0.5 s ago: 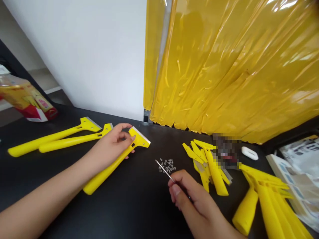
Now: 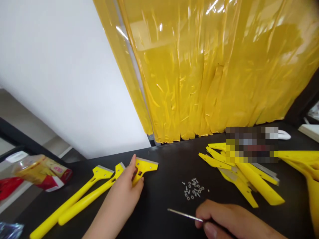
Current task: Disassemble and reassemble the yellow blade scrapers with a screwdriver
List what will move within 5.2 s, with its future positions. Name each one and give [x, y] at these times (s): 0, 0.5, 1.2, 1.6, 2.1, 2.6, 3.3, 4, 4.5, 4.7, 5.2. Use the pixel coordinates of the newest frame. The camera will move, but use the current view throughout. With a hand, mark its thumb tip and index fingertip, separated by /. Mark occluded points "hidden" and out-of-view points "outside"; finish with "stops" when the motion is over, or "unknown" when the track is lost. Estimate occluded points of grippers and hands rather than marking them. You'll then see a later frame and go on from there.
yellow blade scraper: [131, 186] [128, 186] [126, 193] stops
small screwdriver: hidden hidden [254, 157] [232, 238] [227, 174] [234, 169] [238, 179] [225, 177] [226, 183] [226, 186] [226, 194]
yellow scraper handle: [252, 176] [252, 176] [248, 163] [211, 235] outside [160, 225] [156, 233] [158, 203] [159, 209] [159, 211] [159, 219]
yellow scraper cover plate: hidden hidden hidden hidden hidden [232, 192] [229, 192] [226, 182] [223, 183] [222, 184] [217, 186]
left hand: [141, 176]/[134, 157] [136, 174]/[136, 161] [166, 187]/[168, 168] [178, 195]/[205, 207] [172, 190]/[178, 221] [169, 185]/[172, 195] [170, 194]/[171, 199] [161, 187]/[172, 194] unknown

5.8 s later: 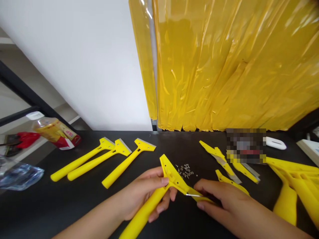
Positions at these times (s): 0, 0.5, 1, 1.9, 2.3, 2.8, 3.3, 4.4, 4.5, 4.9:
small screwdriver: [205, 197] [206, 199] [205, 201] [215, 187] [210, 197] [210, 206] [206, 208] outside outside [206, 217]
yellow scraper handle: [154, 199] [154, 204] [154, 204] [159, 220] outside [186, 238] [184, 238] [151, 204] [150, 205] [149, 207]
yellow scraper cover plate: [201, 197] outside outside outside outside outside outside outside outside [197, 226]
metal scraper blade: [203, 197] [209, 226] [209, 210] [213, 206] [204, 214] [203, 221] [202, 221] [172, 172] [172, 172] [173, 175]
left hand: [170, 178]/[174, 183] [172, 180]/[174, 185] [173, 181]/[174, 185] [181, 185]/[184, 202] [198, 212]/[197, 226] [206, 226]/[197, 236] [205, 226]/outside [173, 171]/[168, 188] [173, 171]/[169, 190] [175, 174]/[170, 193]
right hand: [201, 203]/[199, 203] [207, 214]/[203, 210] [214, 210]/[211, 213] [203, 191]/[214, 201] [197, 203]/[210, 213] [195, 208]/[205, 219] [192, 209]/[204, 219] outside/[196, 237] outside/[196, 236] [201, 223]/[204, 230]

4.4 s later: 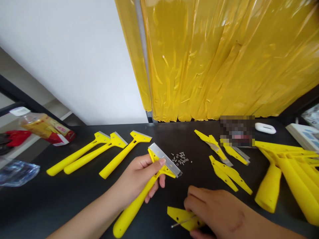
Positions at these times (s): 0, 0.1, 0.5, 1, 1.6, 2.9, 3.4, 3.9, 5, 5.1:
small screwdriver: [192, 219] [192, 219] [197, 197] hidden hidden hidden hidden [197, 175] [196, 178] [196, 178]
yellow scraper handle: [145, 190] [144, 191] [143, 193] [151, 214] [154, 214] [159, 225] [155, 222] stops
yellow scraper cover plate: [186, 218] [185, 216] [186, 204] [194, 188] [188, 194] [180, 190] [185, 189] [186, 187] [186, 190] [187, 190]
metal scraper blade: [165, 159] [165, 160] [166, 162] [179, 183] [179, 187] [178, 189] [182, 187] [185, 191] [182, 189] [182, 189]
left hand: [166, 158]/[162, 174] [166, 159]/[162, 176] [168, 161]/[164, 179] [179, 180]/[179, 194] [181, 184]/[185, 196] [189, 194]/[183, 204] [182, 181]/[186, 197] [181, 177]/[187, 203] [184, 185]/[182, 200] [185, 185]/[182, 200]
right hand: [196, 228]/[188, 215] [198, 221]/[188, 214] [192, 202]/[195, 208] [197, 185]/[196, 188] [192, 202]/[179, 187] [179, 185]/[188, 189] [183, 179]/[188, 187] [185, 177]/[189, 186] [185, 181]/[188, 189] [186, 180]/[188, 188]

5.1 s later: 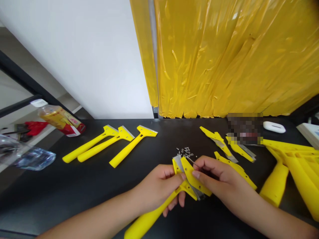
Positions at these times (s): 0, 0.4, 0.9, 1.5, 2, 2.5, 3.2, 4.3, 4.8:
small screwdriver: [202, 170] [203, 169] [204, 168] [203, 162] [201, 167] [200, 169] stops
yellow scraper cover plate: [195, 177] [195, 176] [195, 174] [198, 171] [194, 175] [190, 177] [186, 174] stops
metal scraper blade: [188, 179] [188, 178] [187, 175] [190, 173] [188, 171] [189, 166] [188, 167] [189, 170] [189, 171]
left hand: [191, 175]/[188, 190] [190, 174]/[189, 191] [187, 173]/[186, 188] [190, 182]/[190, 188] [187, 165]/[192, 188] [193, 180]/[191, 187] [192, 178]/[188, 185] [189, 180]/[186, 185] [190, 181]/[187, 188]
right hand: [192, 171]/[194, 179] [192, 169]/[196, 177] [192, 168]/[195, 177] [195, 166]/[198, 173] [192, 169]/[195, 176] [189, 171]/[196, 177] [192, 171]/[197, 180] stops

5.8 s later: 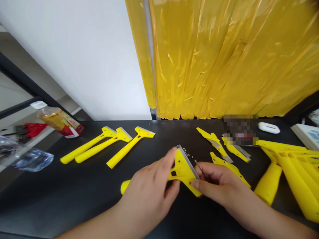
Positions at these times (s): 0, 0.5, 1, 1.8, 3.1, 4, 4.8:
small screwdriver: [207, 175] [203, 164] [201, 158] [208, 163] [211, 163] [208, 146] [199, 151]
yellow scraper handle: [167, 177] [158, 196] [153, 189] [154, 188] [154, 194] [146, 179] [147, 180]
yellow scraper cover plate: [186, 173] [181, 168] [171, 160] [173, 161] [171, 162] [157, 146] [159, 147]
metal scraper blade: [189, 164] [182, 161] [173, 153] [174, 153] [172, 155] [158, 140] [160, 142]
left hand: [174, 179]/[176, 149] [181, 167]/[183, 174] [173, 160]/[175, 169] [171, 160]/[175, 166] [176, 164]/[169, 182] [163, 146]/[161, 159] [164, 148]/[162, 160]
right hand: [187, 180]/[201, 189] [196, 160]/[196, 175] [194, 160]/[197, 161] [190, 158]/[189, 168] [188, 166]/[187, 173] [204, 151]/[204, 149] [194, 154]/[192, 154]

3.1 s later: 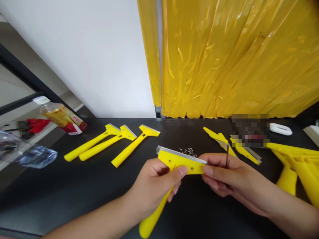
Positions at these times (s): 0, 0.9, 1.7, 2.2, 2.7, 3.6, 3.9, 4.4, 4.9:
small screwdriver: [227, 166] [218, 147] [210, 152] [210, 153] [210, 154] [215, 147] [215, 148] [214, 151] [214, 154]
yellow scraper handle: [164, 197] [155, 180] stops
yellow scraper cover plate: [181, 163] [166, 145] [168, 147] stops
metal scraper blade: [182, 155] [166, 140] [168, 141] stops
left hand: [188, 166]/[180, 184] [172, 146]/[170, 160] [173, 148]/[171, 161] stops
right hand: [201, 168]/[199, 175] [214, 152]/[213, 150] [205, 155]/[202, 154] [206, 155]/[202, 155] [205, 155]/[201, 155] [208, 149]/[206, 150] [209, 149]/[207, 151] [209, 152]/[206, 153] [209, 154]/[206, 156]

